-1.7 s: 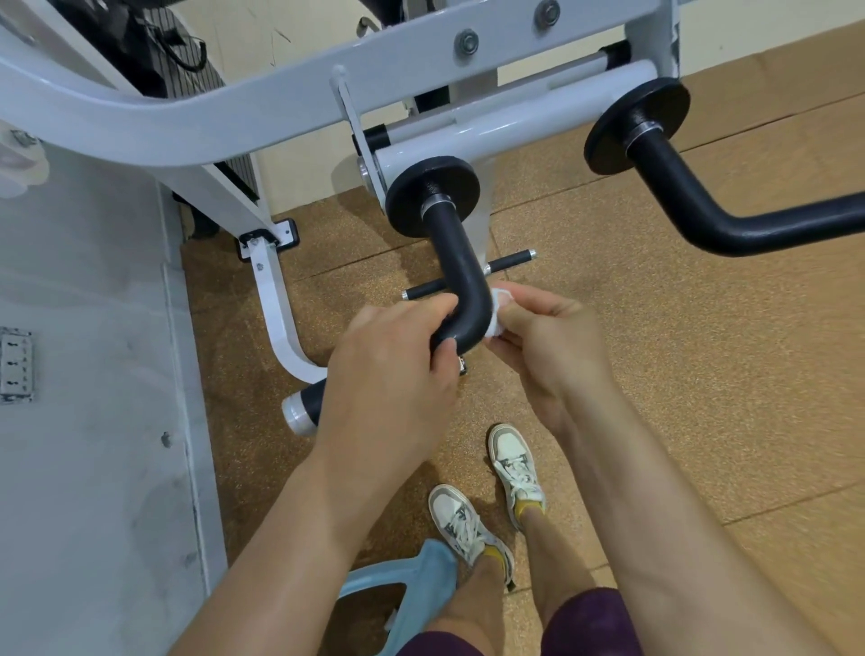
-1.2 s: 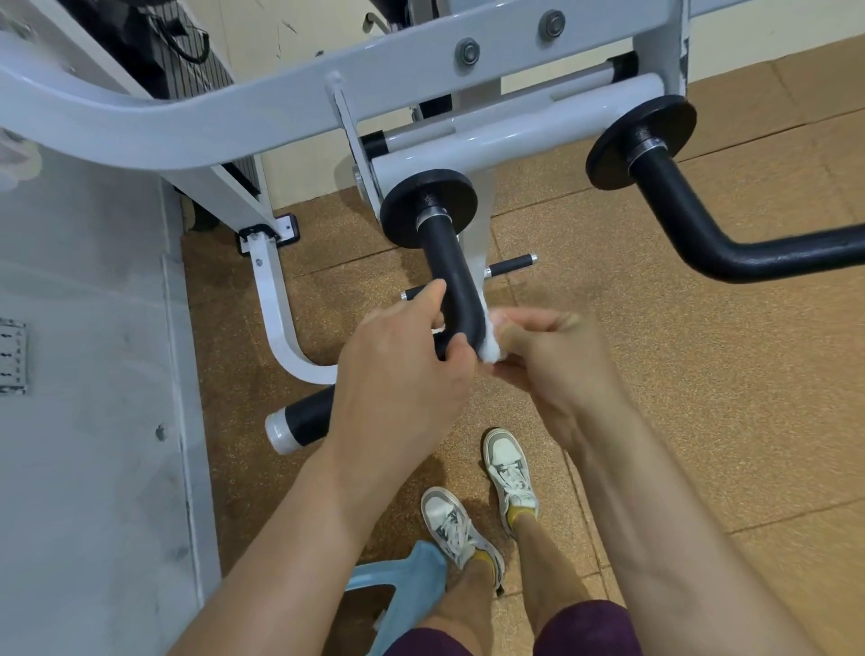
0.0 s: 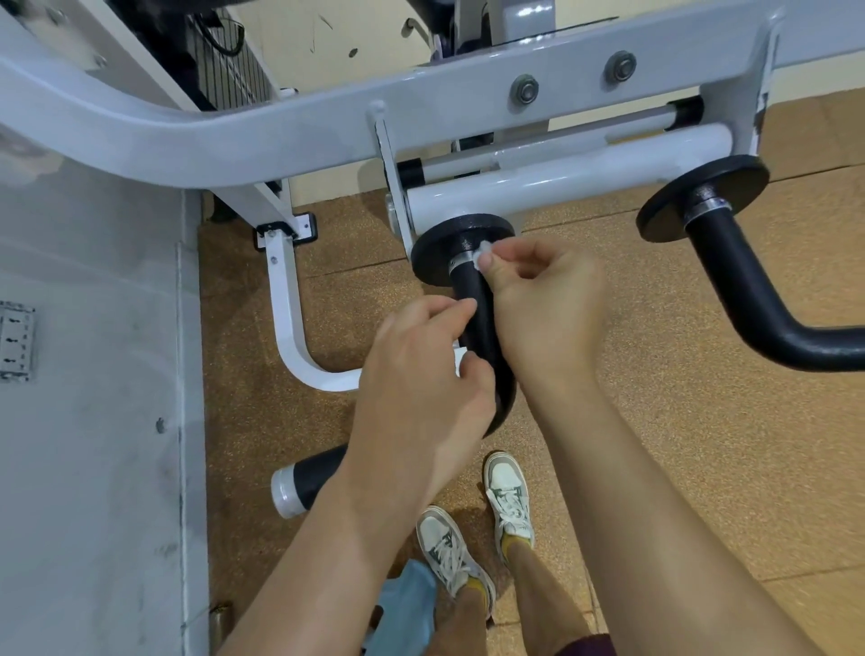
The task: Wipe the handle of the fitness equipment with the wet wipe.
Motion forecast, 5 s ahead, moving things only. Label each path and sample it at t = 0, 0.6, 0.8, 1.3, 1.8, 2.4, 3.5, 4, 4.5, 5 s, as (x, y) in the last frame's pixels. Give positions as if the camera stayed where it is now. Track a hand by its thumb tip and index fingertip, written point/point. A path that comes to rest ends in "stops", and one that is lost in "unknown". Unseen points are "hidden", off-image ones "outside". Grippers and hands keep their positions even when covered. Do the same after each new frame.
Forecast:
white wet wipe: (484, 253) (496, 265) (496, 281) (500, 351) (504, 428) outside hidden outside outside outside
left hand: (471, 346)/(479, 283) (461, 335)/(480, 285) (461, 333)/(482, 286) (465, 343)/(493, 301) (465, 372)/(494, 328) outside unknown
right hand: (483, 249)/(485, 253) (497, 276)/(496, 268) (494, 282)/(490, 276) (466, 346)/(449, 317) (500, 415)/(477, 391) outside unknown

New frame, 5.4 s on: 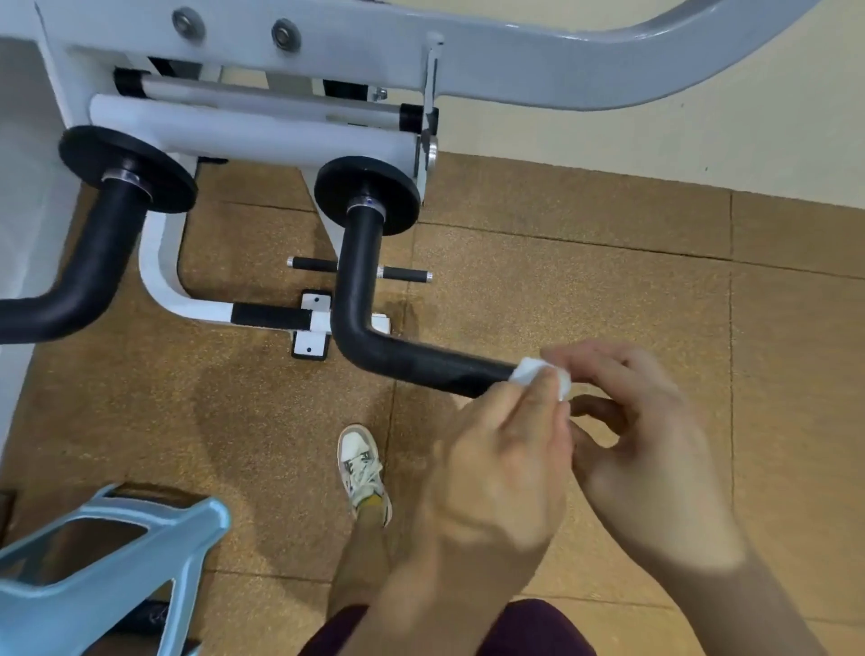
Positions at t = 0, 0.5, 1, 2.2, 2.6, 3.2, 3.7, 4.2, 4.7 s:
white wet wipe: (541, 375) (499, 370) (425, 391) (397, 390) (346, 333) (338, 285) (338, 260) (369, 200) (354, 185)
left hand: (561, 399)/(552, 361) (510, 407)/(517, 380) (412, 411)/(428, 382) (347, 392)/(359, 359) (335, 366)/(329, 319) (330, 311)/(325, 270) (306, 273)/(323, 243) (355, 214)/(362, 187) (354, 190)/(359, 175)
right hand: (548, 420)/(529, 359) (524, 378)/(511, 362) (458, 397)/(453, 393) (398, 368)/(393, 382) (352, 309)/(335, 317) (342, 266)/(331, 265) (339, 246)/(337, 245) (380, 178)/(385, 185) (365, 181)/(363, 174)

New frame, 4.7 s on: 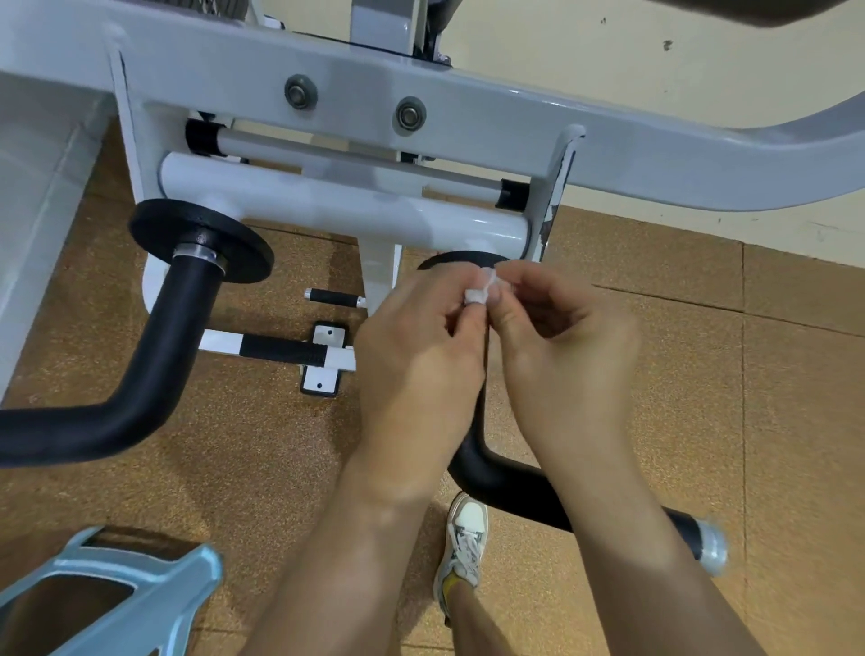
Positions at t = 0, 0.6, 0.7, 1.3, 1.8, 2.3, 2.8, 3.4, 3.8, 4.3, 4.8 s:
white wet wipe: (481, 287) (450, 293) (443, 292) (444, 300) (452, 328) (450, 421) (479, 502) (472, 509) (473, 487) (500, 508) (561, 533)
left hand: (480, 292)/(494, 281) (472, 274)/(475, 328) (467, 271)/(467, 343) (475, 279)/(444, 357) (448, 296)/(444, 348) (446, 390)/(452, 452) (456, 478)/(501, 510) (483, 510)/(517, 551) (464, 482)/(475, 478) (500, 506)/(502, 511) (551, 543)/(557, 533)
right hand: (494, 283)/(490, 273) (494, 312)/(463, 289) (519, 315)/(489, 294) (498, 336)/(480, 312) (476, 410)/(462, 350) (501, 433)/(471, 415) (565, 518)/(548, 525) (459, 560)/(431, 499) (463, 517)/(451, 488) (480, 536)/(475, 487) (548, 539)/(556, 501)

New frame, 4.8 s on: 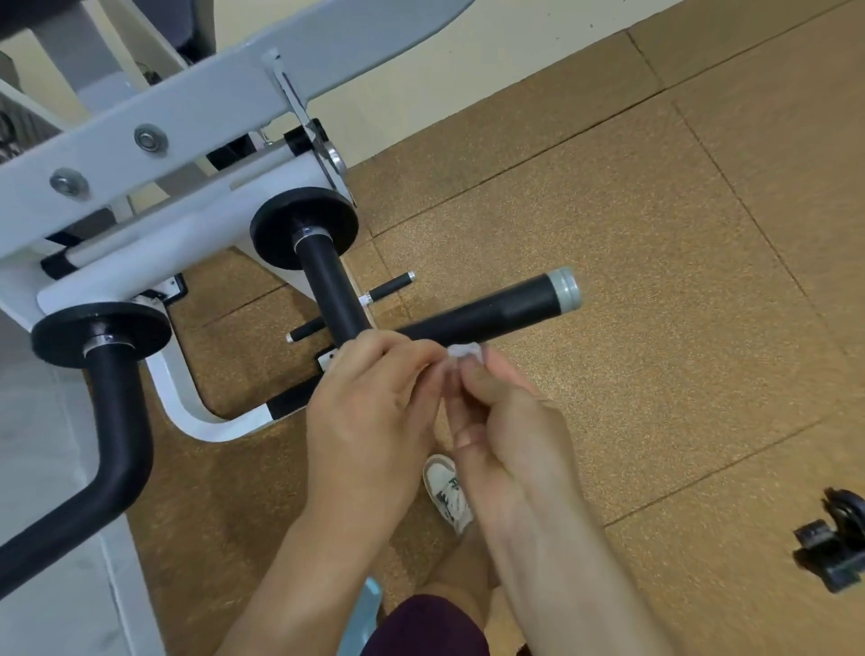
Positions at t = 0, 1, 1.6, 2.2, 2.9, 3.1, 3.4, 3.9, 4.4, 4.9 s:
white wet wipe: (465, 353) (595, 279) (496, 291) (457, 305) (346, 310) (371, 317) (336, 295) (338, 314) (333, 274) (339, 264)
left hand: (441, 360)/(441, 351) (476, 339)/(479, 317) (397, 341)/(394, 325) (398, 340)/(388, 317) (388, 348)/(339, 318) (383, 351)/(341, 321) (373, 345)/(350, 315) (355, 321)/(340, 303) (334, 292)/(320, 274) (341, 270)/(335, 287)
right hand: (453, 363)/(451, 334) (601, 292)/(598, 255) (485, 270)/(476, 288) (444, 280)/(443, 299) (352, 301)/(343, 298) (366, 305)/(364, 299) (338, 294)/(336, 288) (337, 294)/(331, 290) (355, 274)/(330, 263) (355, 264)/(338, 261)

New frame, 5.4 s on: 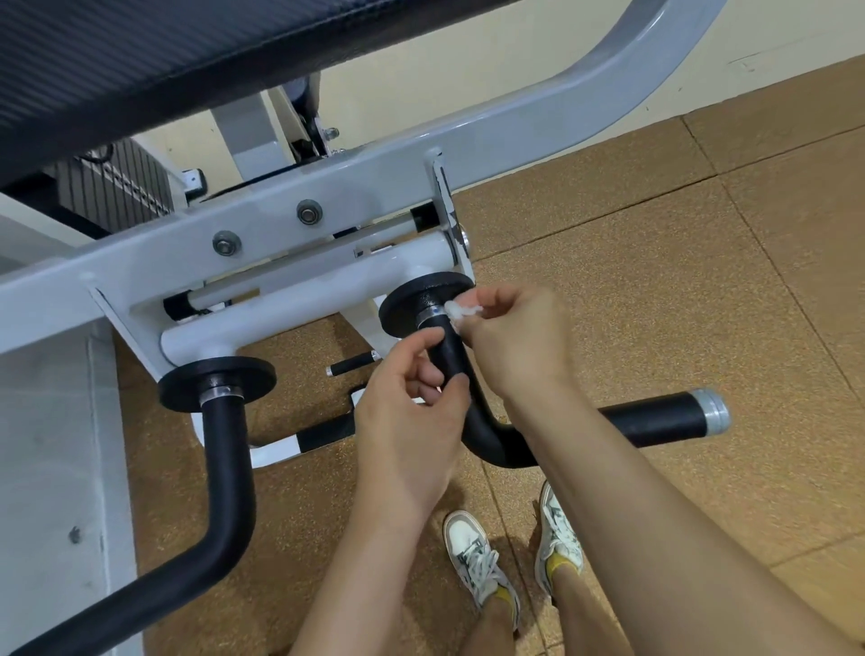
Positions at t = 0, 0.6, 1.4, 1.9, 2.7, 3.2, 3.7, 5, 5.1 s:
white wet wipe: (461, 311) (467, 316) (461, 318) (478, 313) outside hidden hidden hidden hidden
left hand: (461, 370)/(453, 326) (450, 347)/(447, 324) (448, 344)/(442, 317) (462, 359)/(465, 327) outside unknown
right hand: (454, 304)/(452, 307) (463, 339)/(457, 320) (460, 326)/(463, 325) (473, 330)/(476, 320) outside unknown

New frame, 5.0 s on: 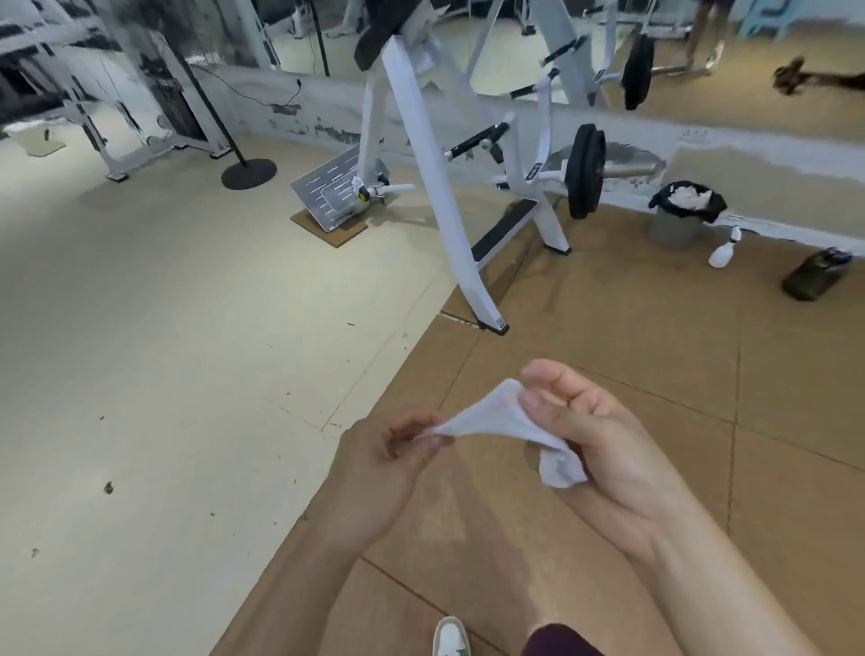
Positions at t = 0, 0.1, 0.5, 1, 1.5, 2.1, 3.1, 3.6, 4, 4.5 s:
white wet wipe: (514, 423) (510, 346) (551, 184) (523, 99) (498, 84) (489, 135) (484, 137) (490, 135) (490, 131) (500, 127)
left hand: (434, 433)/(455, 430) (449, 374)/(466, 357) (536, 177)/(554, 166) (527, 80)/(516, 105) (488, 81)/(494, 83) (488, 134)/(483, 134) (486, 138)/(479, 134) (484, 131)/(479, 131) (492, 129)/(488, 132) (496, 123)/(495, 130)
right hand: (519, 405)/(515, 383) (513, 334)/(504, 308) (550, 178)/(542, 172) (528, 89)/(526, 93) (497, 82)/(493, 81) (492, 133)/(491, 132) (488, 133)/(482, 138) (493, 131)/(487, 133) (494, 128)/(488, 131) (503, 128)/(496, 120)

